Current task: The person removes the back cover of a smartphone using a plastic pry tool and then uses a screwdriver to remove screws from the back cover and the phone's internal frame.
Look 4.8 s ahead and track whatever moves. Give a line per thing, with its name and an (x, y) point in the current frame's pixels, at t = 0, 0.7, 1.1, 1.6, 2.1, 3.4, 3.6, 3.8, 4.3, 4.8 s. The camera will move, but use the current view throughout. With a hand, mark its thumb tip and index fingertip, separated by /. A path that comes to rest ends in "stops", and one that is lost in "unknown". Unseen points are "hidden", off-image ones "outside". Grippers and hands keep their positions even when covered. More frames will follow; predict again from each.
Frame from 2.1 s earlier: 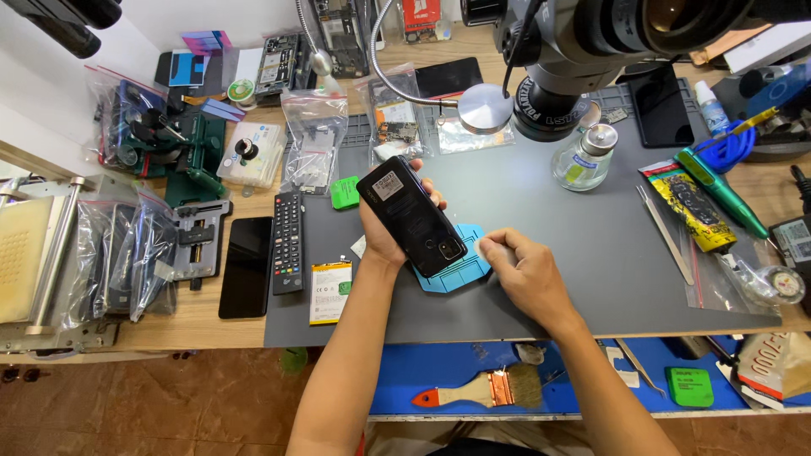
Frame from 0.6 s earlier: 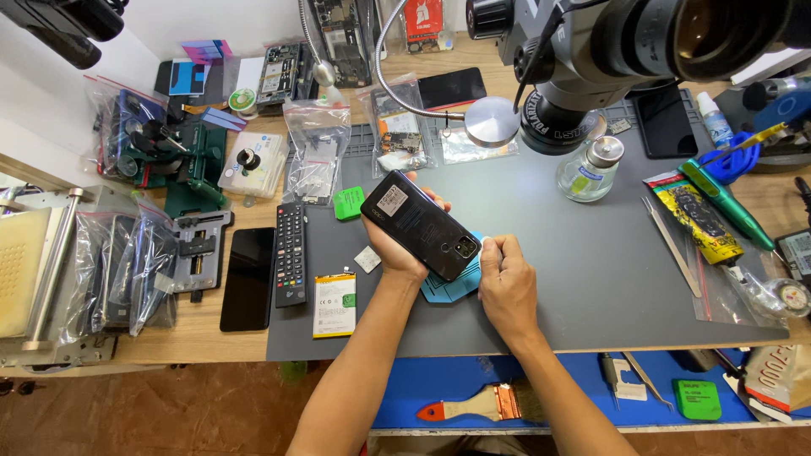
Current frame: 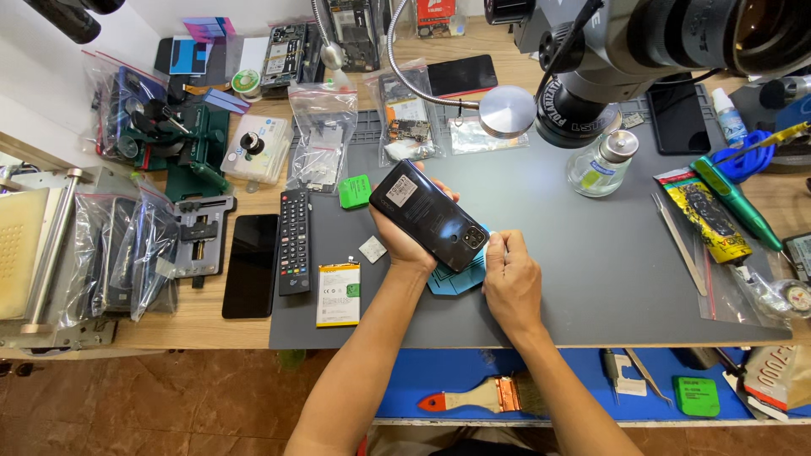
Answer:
black smartphone body: (428, 215) (426, 214) (426, 211) (412, 208) (416, 214) (442, 212) (442, 210) (441, 211) (445, 204) (435, 218)
dark phone back cover: (428, 215) (426, 214) (426, 211) (413, 205) (434, 205) (463, 200) (466, 199) (463, 201) (458, 194) (448, 207)
white plastic pry tool: (487, 251) (482, 250) (481, 251) (488, 260) hidden (539, 251) (539, 251) (539, 251) (539, 251) (522, 243)
left hand: (372, 191)/(419, 163) (370, 190)/(417, 164) (369, 189)/(414, 162) (363, 183)/(402, 161) (411, 188)/(421, 183) (464, 215)/(424, 159) (468, 216)/(426, 154) (466, 218)/(428, 157) (481, 243)/(449, 184) (476, 248)/(442, 187)
right hand: (496, 237)/(487, 252) (492, 239)/(485, 257) (489, 241)/(486, 256) (498, 241)/(482, 261) (462, 268)/(486, 235) (488, 254)/(480, 251) (488, 256)/(482, 255) (484, 255)/(479, 252) (491, 251)/(478, 246) (507, 241)/(513, 230)

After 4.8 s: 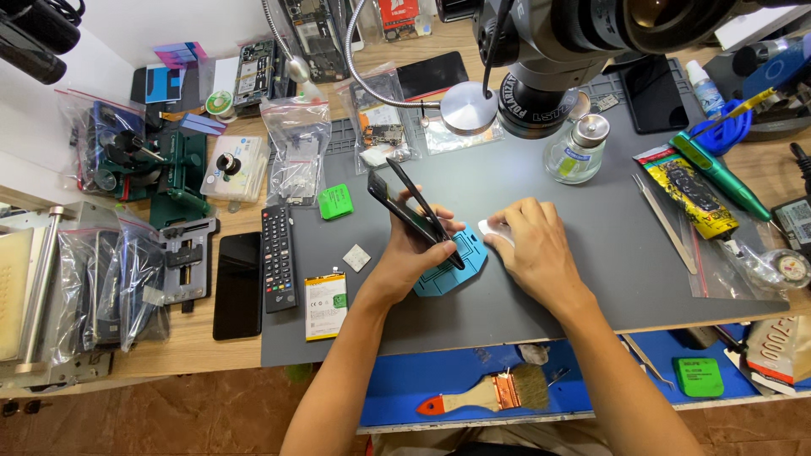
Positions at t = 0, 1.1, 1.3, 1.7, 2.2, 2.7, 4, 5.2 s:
white plastic pry tool: (504, 238) (522, 263) (517, 264) (489, 260) (481, 272) (476, 269) (473, 271) (472, 278)
right hand: (490, 237)/(495, 225) (490, 241)/(494, 221) (482, 236)/(492, 229) (493, 266)/(481, 250) (473, 273)/(482, 282) (474, 267)/(480, 275) (473, 271)/(478, 278) (469, 280)/(477, 288)

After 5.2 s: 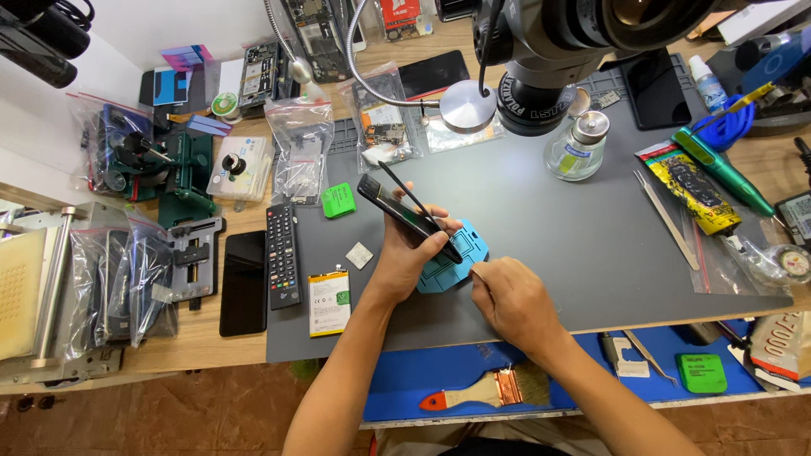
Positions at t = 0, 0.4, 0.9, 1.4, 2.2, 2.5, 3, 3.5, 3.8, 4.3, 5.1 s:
white plastic pry tool: (473, 275) (465, 267) (460, 258) (469, 269) (458, 255) (458, 256) (506, 249) (495, 262) (484, 252) (472, 257) (456, 248)
left hand: (445, 236)/(407, 188) (452, 243)/(413, 187) (444, 235)/(411, 186) (437, 233)/(407, 185) (431, 231)/(411, 184) (422, 227)/(413, 186) (425, 228)/(411, 180) (433, 228)/(405, 180) (434, 228)/(404, 180) (438, 230)/(404, 181) (428, 221)/(406, 179)
right hand: (470, 276)/(478, 285) (467, 269)/(472, 271) (466, 267)/(472, 272) (469, 274)/(474, 278) (461, 266)/(470, 271) (466, 268)/(471, 273) (504, 258)/(504, 243) (497, 249)/(481, 247) (486, 261)/(486, 255) (474, 264)/(476, 264) (458, 252)/(465, 256)

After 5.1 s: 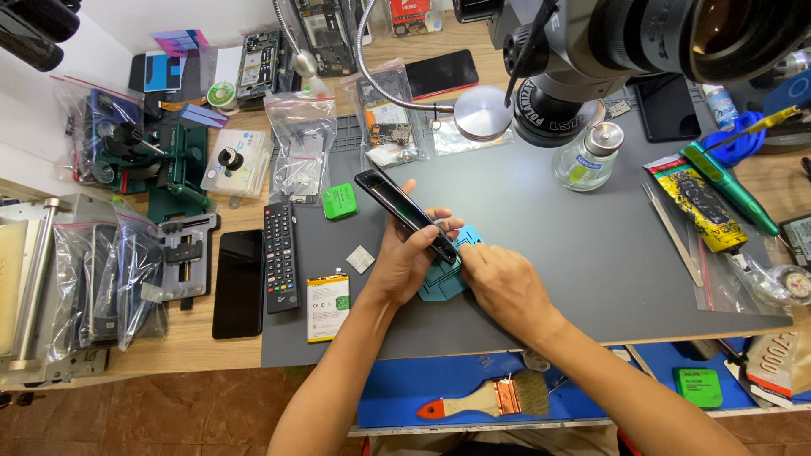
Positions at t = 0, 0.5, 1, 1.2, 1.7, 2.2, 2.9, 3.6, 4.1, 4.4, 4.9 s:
black smartphone body: (405, 217) (395, 216) (393, 219) (394, 219) (407, 212) (421, 217) (397, 225) (388, 221) (387, 224) (374, 222) (382, 223)
dark phone back cover: (412, 204) (405, 205) (407, 206) (407, 209) (408, 207) (425, 213) (426, 211) (426, 196) (446, 192) (403, 206) (412, 200)
white plastic pry tool: (460, 255) (496, 260) (528, 228) (535, 231) (535, 234) (559, 226) (517, 253) stops
left hand: (435, 229)/(411, 183) (413, 221)/(410, 186) (413, 226)/(417, 184) (399, 226)/(424, 188) (384, 222)/(420, 188) (391, 199)/(445, 198) (402, 210)/(437, 207) (386, 209)/(404, 184) (407, 212)/(403, 184) (401, 211)/(412, 205) (407, 207)/(398, 187)
right hand: (463, 261)/(469, 264) (463, 258)/(468, 264) (511, 237)/(521, 215) (521, 240)/(529, 213) (519, 240)/(528, 214) (566, 221)/(550, 215) (437, 274)/(466, 212) (442, 263)/(438, 212) (474, 247)/(457, 237) (423, 273)/(438, 224) (445, 242)/(442, 231)

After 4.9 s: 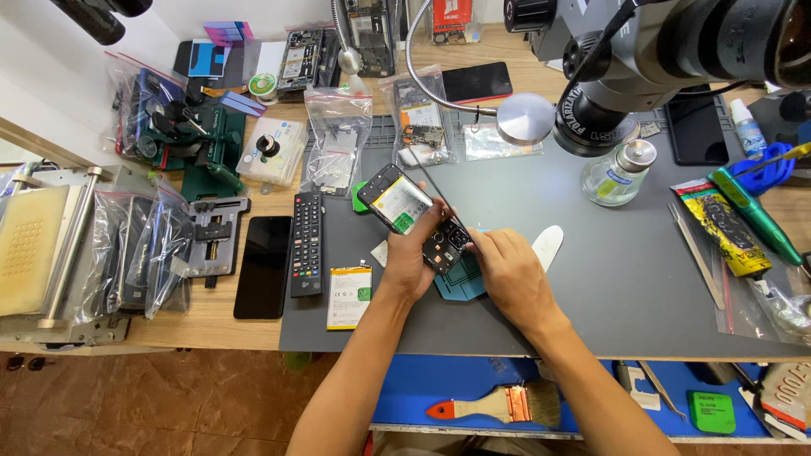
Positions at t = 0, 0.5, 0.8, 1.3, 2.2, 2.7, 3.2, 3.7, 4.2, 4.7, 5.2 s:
black smartphone body: (414, 218) (423, 221) (419, 219) (450, 231) (459, 250) stops
dark phone back cover: (441, 200) (465, 186) (479, 193) (547, 223) (553, 224) (554, 221) (554, 221) (554, 221) (554, 221) (548, 223) (608, 257)
black electric screwdriver: (710, 371) (710, 371) (710, 371) (710, 371) (710, 371) (710, 371) (690, 370) (677, 374) (647, 383) (773, 437) (704, 414)
left hand: (440, 205)/(431, 186) (445, 209)/(438, 197) (437, 206)/(432, 184) (460, 219)/(458, 207) (465, 234)/(432, 220) (523, 225)/(523, 206) (699, 352)/(708, 341) (710, 344)/(720, 342) (620, 262)/(642, 247) (546, 238)/(551, 199) (595, 235)/(593, 231)
right hand: (472, 243)/(470, 232) (491, 232)/(484, 252) (499, 248)/(493, 268) (594, 258)/(599, 246) (617, 247)/(607, 242) (759, 376)/(761, 378) (671, 371)/(711, 372) (676, 398)/(699, 383) (665, 407)/(669, 373) outside/(781, 422) (717, 391)/(650, 357)

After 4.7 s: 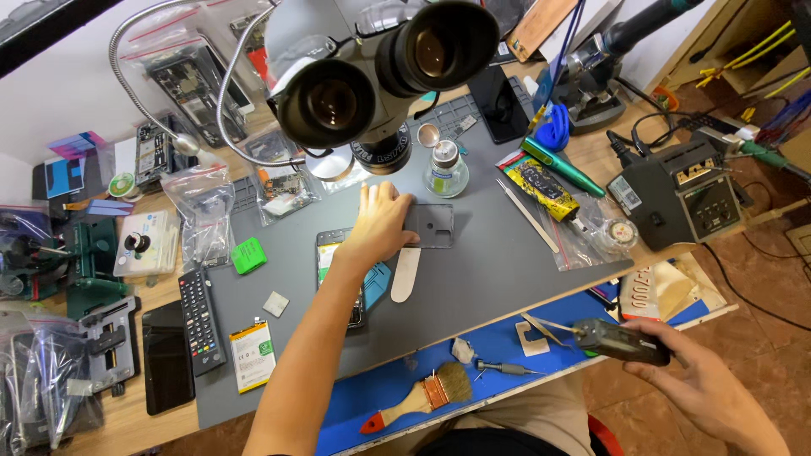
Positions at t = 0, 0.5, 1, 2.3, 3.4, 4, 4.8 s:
dark phone back cover: (412, 225) (428, 249) (373, 251) (353, 264) (351, 266) (349, 261) (348, 260)
black electric screwdriver: (618, 342) (546, 347) (508, 304) (481, 283) (475, 295) (469, 301) (463, 304)
left hand: (417, 239)/(409, 204) (410, 236)/(421, 229) (365, 265)/(358, 244) (342, 276)/(343, 253) (339, 279)/(338, 255) stops
right hand: (630, 365)/(622, 327) (543, 326)/(508, 314) (494, 290)/(486, 270) (470, 294)/(469, 263) (466, 306)/(459, 276) (461, 313)/(453, 283) (455, 317)/(446, 286)

